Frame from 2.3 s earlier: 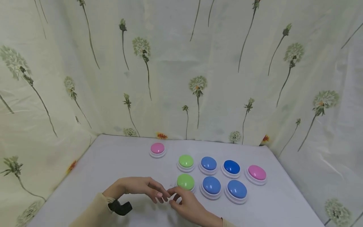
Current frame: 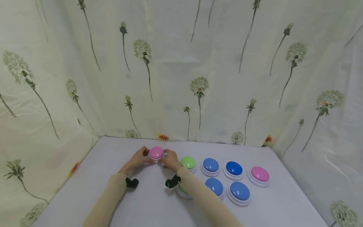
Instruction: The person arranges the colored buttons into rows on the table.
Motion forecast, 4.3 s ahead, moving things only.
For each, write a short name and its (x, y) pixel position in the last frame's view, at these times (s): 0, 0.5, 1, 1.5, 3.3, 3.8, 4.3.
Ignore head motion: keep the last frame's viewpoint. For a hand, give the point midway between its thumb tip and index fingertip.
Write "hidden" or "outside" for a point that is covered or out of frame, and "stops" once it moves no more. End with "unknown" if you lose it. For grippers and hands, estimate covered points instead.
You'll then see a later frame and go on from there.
pink button with white base: (157, 154) (154, 158) (151, 165) (155, 174) outside (269, 226) (269, 209)
left hand: (161, 155) (158, 159) (154, 166) (158, 175) (246, 226) (264, 223) (270, 224)
right hand: (169, 154) (166, 158) (163, 164) (167, 173) unknown

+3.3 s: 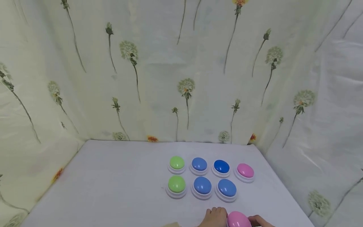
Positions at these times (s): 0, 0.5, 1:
pink button with white base: (239, 221) (254, 218) (254, 202)
left hand: (232, 221) (250, 217) (255, 217)

